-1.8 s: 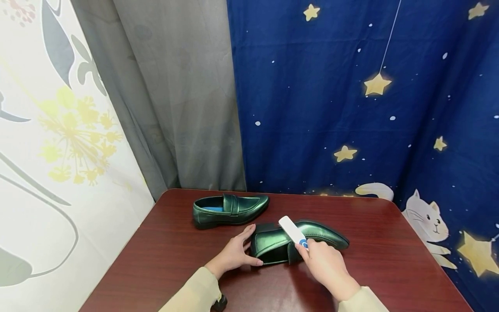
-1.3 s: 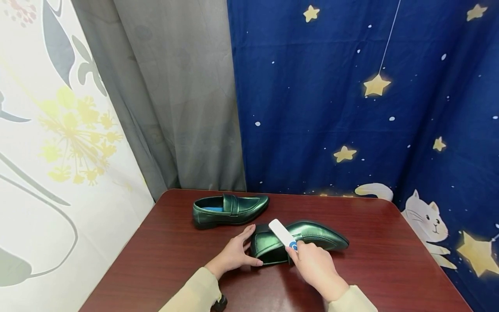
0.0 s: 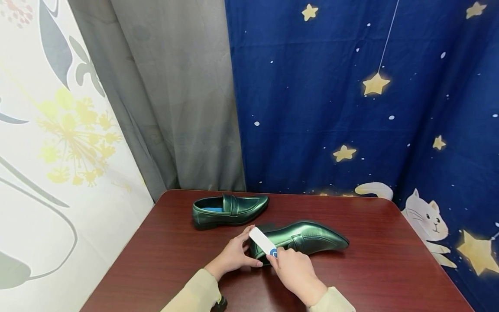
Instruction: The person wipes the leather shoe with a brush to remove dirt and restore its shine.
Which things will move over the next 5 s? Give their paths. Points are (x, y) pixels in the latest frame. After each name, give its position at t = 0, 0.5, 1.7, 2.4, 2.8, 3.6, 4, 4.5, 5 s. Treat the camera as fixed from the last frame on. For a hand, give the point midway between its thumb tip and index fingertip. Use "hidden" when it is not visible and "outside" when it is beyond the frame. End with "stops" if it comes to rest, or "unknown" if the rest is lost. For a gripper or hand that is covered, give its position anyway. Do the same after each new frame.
white shoe brush with blue handle detail: (265, 244) (269, 242) (283, 236) (287, 234) (291, 232) (305, 229) (316, 229) (329, 233) (338, 237)
right hand: (270, 260) (274, 259) (289, 254) (292, 252) (296, 250) (310, 248) (320, 247) (331, 252) (340, 257)

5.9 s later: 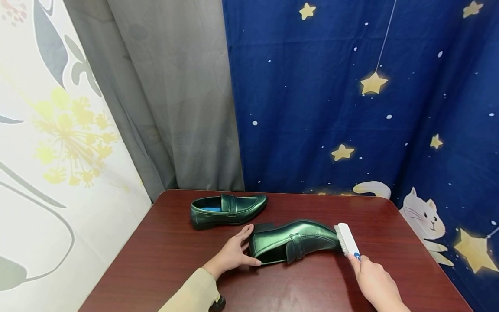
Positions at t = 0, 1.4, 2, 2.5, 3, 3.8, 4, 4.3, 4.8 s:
white shoe brush with blue handle detail: (349, 243) (340, 237) (327, 232) (317, 229) (305, 229) (292, 232) (288, 233) (280, 237) (268, 242)
right hand: (351, 263) (342, 255) (329, 249) (319, 246) (309, 247) (296, 248) (293, 249) (285, 253) (273, 258)

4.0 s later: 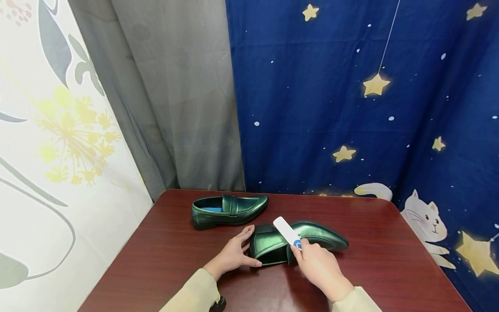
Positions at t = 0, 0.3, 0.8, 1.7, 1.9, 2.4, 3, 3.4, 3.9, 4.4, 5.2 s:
white shoe brush with blue handle detail: (289, 234) (281, 237) (269, 242) (266, 245) (269, 244) (276, 241) (287, 236) (289, 235) (303, 231) (319, 232) (340, 239)
right hand: (293, 250) (286, 253) (273, 259) (272, 261) (274, 260) (281, 258) (291, 252) (293, 251) (309, 247) (323, 250) (343, 259)

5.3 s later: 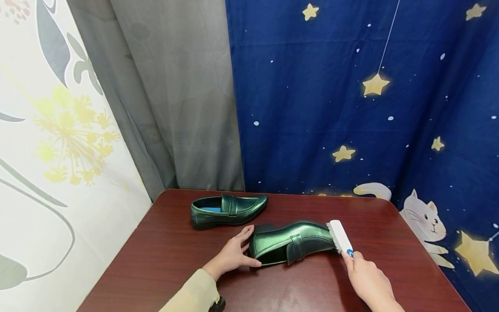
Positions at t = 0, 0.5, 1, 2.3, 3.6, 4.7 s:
white shoe brush with blue handle detail: (342, 240) (349, 243) (350, 243) (316, 230) (280, 235) (262, 244)
right hand: (345, 260) (351, 263) (352, 262) (319, 246) (284, 250) (267, 258)

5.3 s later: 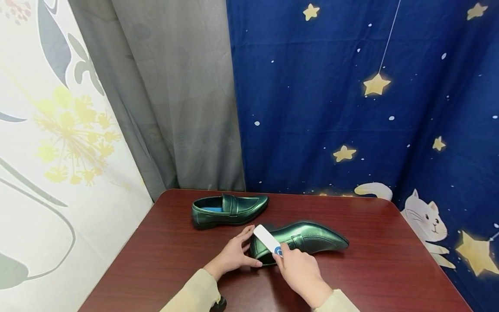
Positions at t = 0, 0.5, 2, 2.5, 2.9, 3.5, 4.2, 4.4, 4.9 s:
white shoe brush with blue handle detail: (269, 242) (276, 239) (290, 234) (304, 231) (317, 232) (335, 237) (349, 243) stops
right hand: (274, 255) (280, 252) (293, 248) (308, 245) (321, 248) (338, 255) (351, 263) stops

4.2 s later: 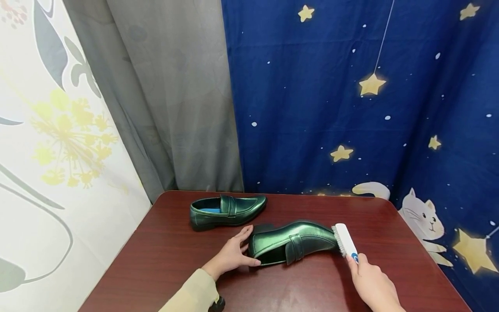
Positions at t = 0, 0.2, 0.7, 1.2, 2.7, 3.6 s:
white shoe brush with blue handle detail: (347, 243) (348, 243) (348, 242) (348, 243) (357, 253) (359, 256)
dark green leather loafer: (295, 243) (295, 243) (293, 240) (284, 237) (261, 233) (247, 235)
left hand: (251, 244) (252, 243) (249, 238) (240, 234) (221, 230) (207, 230)
right hand: (349, 262) (350, 263) (351, 262) (353, 262) (360, 269) (362, 271)

